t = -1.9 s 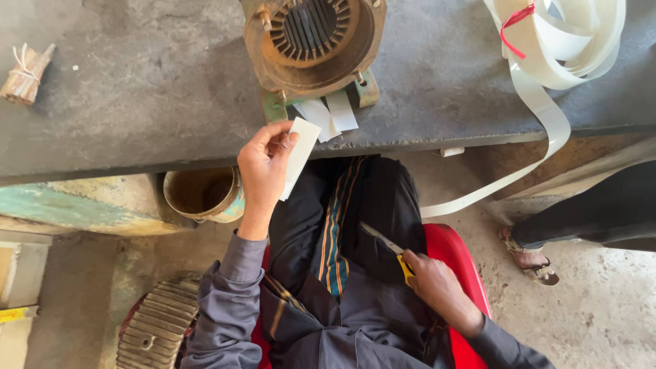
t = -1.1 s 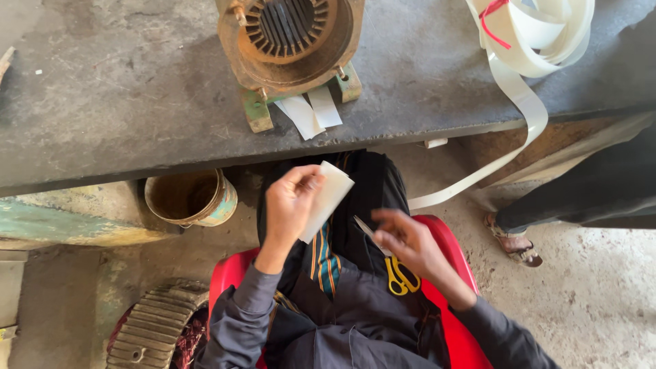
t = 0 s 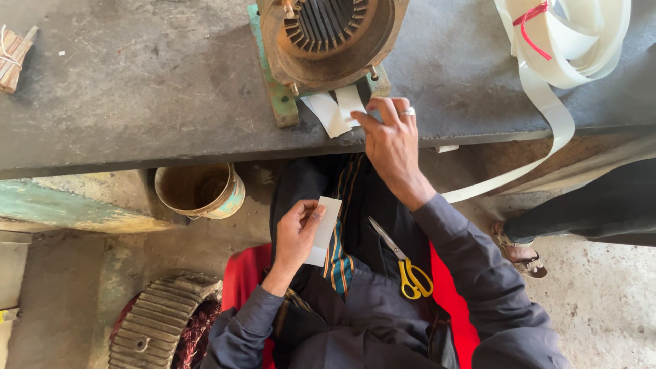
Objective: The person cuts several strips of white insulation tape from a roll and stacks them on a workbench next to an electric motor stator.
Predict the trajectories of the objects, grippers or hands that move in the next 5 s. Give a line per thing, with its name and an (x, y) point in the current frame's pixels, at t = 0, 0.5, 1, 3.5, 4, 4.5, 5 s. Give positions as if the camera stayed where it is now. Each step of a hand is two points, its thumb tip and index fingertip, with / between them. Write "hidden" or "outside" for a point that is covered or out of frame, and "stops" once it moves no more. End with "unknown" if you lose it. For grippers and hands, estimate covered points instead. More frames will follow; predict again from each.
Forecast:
short white tape strip: (323, 231) (323, 232) (353, 247) hidden (330, 226) hidden hidden
white insulation tape roll with loose end: (561, 121) (561, 121) (566, 134) (495, 154) (598, 174) (583, 147) (618, 123)
left hand: (323, 208)/(324, 206) (323, 208)/(324, 206) (355, 219)/(358, 220) (383, 299)/(391, 286) (447, 268)/(454, 256) (364, 217)/(368, 203) (397, 189)/(403, 179)
right hand: (367, 124)/(354, 110) (479, 181)/(472, 178) (466, 170)/(466, 167) (574, 9)/(552, 1) (475, 269)/(454, 244) outside (444, 192)/(438, 169)

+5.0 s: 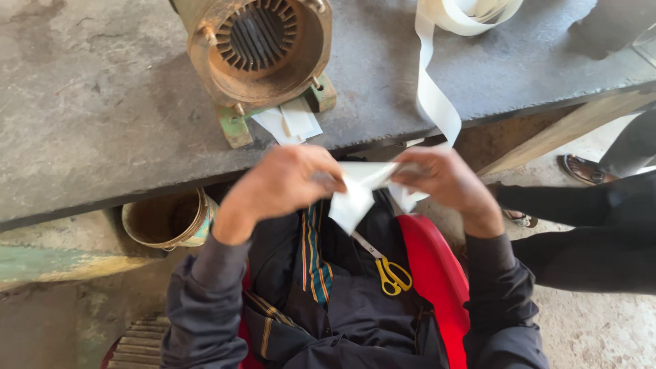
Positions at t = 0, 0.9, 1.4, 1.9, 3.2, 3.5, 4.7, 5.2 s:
short white tape strip: hidden (371, 143) (355, 158) (353, 149) (325, 187) (333, 204) (320, 202) (323, 206)
white insulation tape roll with loose end: (443, 115) (444, 127) (440, 121) (440, 118) (438, 123) (439, 126) (448, 125) (445, 130)
left hand: (339, 193)/(344, 183) (362, 126)/(353, 122) (347, 134)/(370, 130) (356, 126)/(372, 126) (322, 172)/(334, 163) (330, 190)/(341, 181) (309, 190)/(321, 179) (317, 195)/(329, 184)
right hand: (390, 188)/(383, 167) (375, 166)/(359, 163) (355, 181)/(346, 179) (359, 176)/(349, 178) (340, 206)/(333, 205) (346, 223)/(338, 221) (338, 237)/(331, 226) (341, 229)/(333, 229)

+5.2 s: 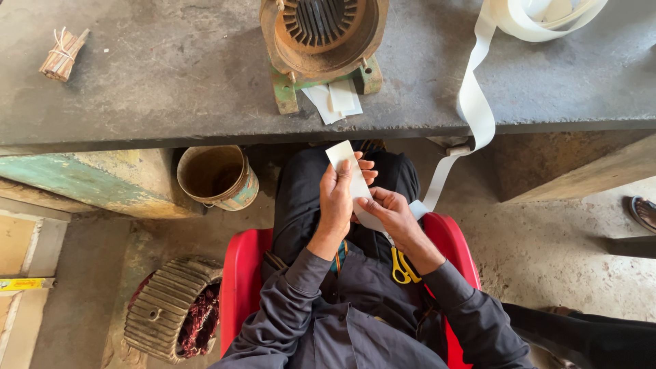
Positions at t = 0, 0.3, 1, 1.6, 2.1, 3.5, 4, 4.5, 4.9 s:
yellow-handled scissors: (400, 261) (400, 261) (400, 261) (400, 261) (400, 261) (392, 236) (375, 185) (374, 170) (374, 170)
short white tape strip: (350, 174) (349, 174) (349, 173) (347, 172) (351, 148) (358, 137) stops
left hand: (345, 161)/(359, 155) (345, 161)/(359, 153) (345, 161)/(359, 154) (340, 159)/(354, 154) (337, 136)/(316, 113) (362, 128)/(359, 125) stops
right hand: (363, 198)/(355, 199) (362, 199)/(354, 199) (360, 199)/(353, 199) (363, 197)/(358, 198) (385, 150)/(387, 145) (393, 262)/(388, 234) (377, 215)/(370, 183) (373, 200)/(370, 168) (370, 199)/(370, 167)

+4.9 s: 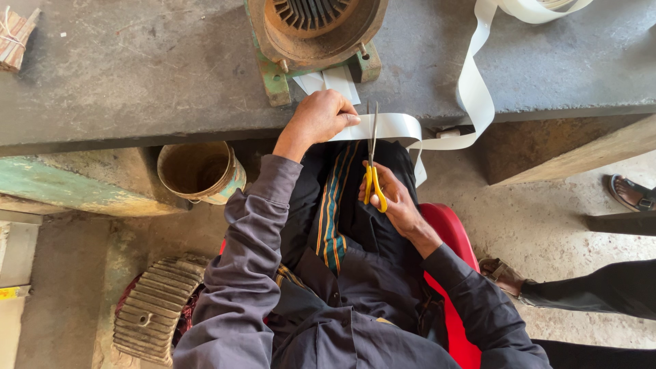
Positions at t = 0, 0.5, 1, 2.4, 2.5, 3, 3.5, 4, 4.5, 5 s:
yellow-handled scissors: (372, 167) (371, 167) (371, 167) (372, 243) (377, 246) (380, 250) stops
short white tape strip: (354, 128) (353, 129) (353, 128) (342, 147) (346, 158) (359, 192) (316, 186) (314, 184) (310, 186) (342, 198)
short white tape strip: hidden hidden hidden (349, 146) (352, 157) (374, 189) (345, 99) (338, 88) (333, 93) (333, 93)
white insulation tape roll with loose end: (478, 100) (476, 104) (476, 102) (474, 101) (474, 101) (474, 101) (474, 101) (474, 101) (474, 101) (619, 196)
left hand: (357, 121)/(355, 117) (356, 122)/(353, 117) (356, 120)/(353, 117) (351, 137)/(349, 134) (350, 151)/(347, 146) (367, 190)/(358, 187) (325, 163)/(318, 171) (324, 163)/(319, 172) (314, 159)/(313, 167) (352, 170)/(357, 177)
right hand: (370, 199)/(366, 163) (374, 199)/(366, 164) (373, 199)/(366, 164) (382, 263)/(383, 245) (393, 265)/(389, 254) (378, 192)/(376, 184) (363, 112)/(351, 99) (358, 104)/(346, 88) (353, 119)/(339, 85) (496, 196)/(505, 185)

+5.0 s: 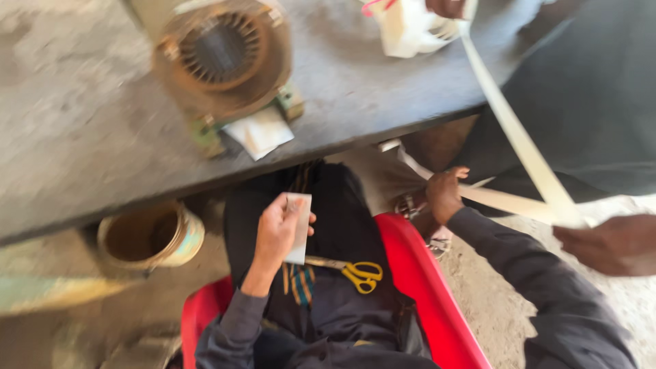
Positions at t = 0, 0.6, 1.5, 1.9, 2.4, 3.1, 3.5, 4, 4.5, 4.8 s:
short white tape strip: (297, 228) (318, 239) (314, 242) (309, 242) (311, 239) (274, 122) (284, 114) (263, 87) (273, 95) (280, 110)
white insulation tape roll with loose end: (533, 169) (548, 145) (548, 145) (460, 219) (413, 154) (412, 167) (409, 166) (377, 209) (365, 201) (404, 182)
left hand: (300, 199)/(307, 204) (325, 211)/(330, 219) (314, 208)/(320, 225) (308, 208)/(317, 221) (299, 212)/(314, 217) (258, 90)/(270, 106) (275, 87)/(287, 90) (246, 65)/(265, 69) (256, 75)/(273, 78) (260, 85)/(278, 85)
right hand: (439, 191)/(444, 179) (401, 207)/(395, 190) (522, 176)/(574, 160) (544, 229)/(613, 210) (357, 181)/(344, 197) (318, 111)/(320, 106) (332, 104)/(334, 97) (531, 147)/(422, 191) (323, 83)/(314, 78) (301, 146)/(293, 145)

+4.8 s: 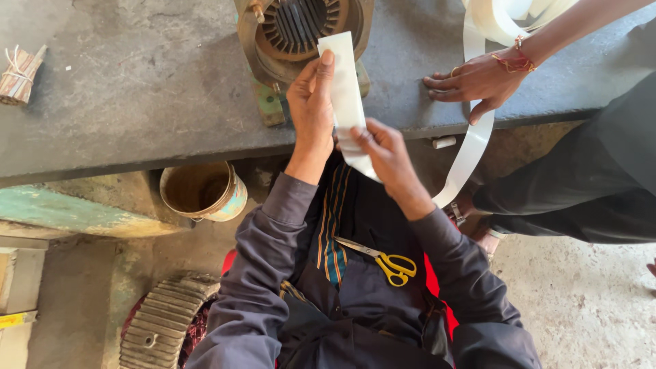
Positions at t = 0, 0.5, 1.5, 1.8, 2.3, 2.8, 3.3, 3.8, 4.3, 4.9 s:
short white tape strip: (340, 87) (349, 112) (326, 240) (310, 249) (329, 284) (302, 285) (302, 163) (312, 243) (319, 192) (308, 211)
white insulation tape roll with loose end: (456, 179) (458, 168) (437, 166) (432, 175) (424, 162) (434, 180) (465, 169) (448, 156) (465, 151) (463, 156)
left hand: (326, 59)/(343, 62) (336, 91)/(340, 96) (312, 242)/(317, 236) (290, 251)/(298, 248) (339, 295)/(338, 285) (322, 263)/(338, 248) (331, 143)/(350, 128) (349, 228)/(385, 160) (291, 189)/(270, 109) (297, 192)/(314, 172)
right hand: (354, 128)/(345, 125) (363, 142)/(361, 138) (385, 320)/(383, 258) (359, 287)/(372, 257) (357, 271)/(355, 266) (372, 293)/(338, 265) (392, 164)/(383, 161) (360, 220)/(367, 204) (371, 207)/(366, 206) (331, 233)/(325, 231)

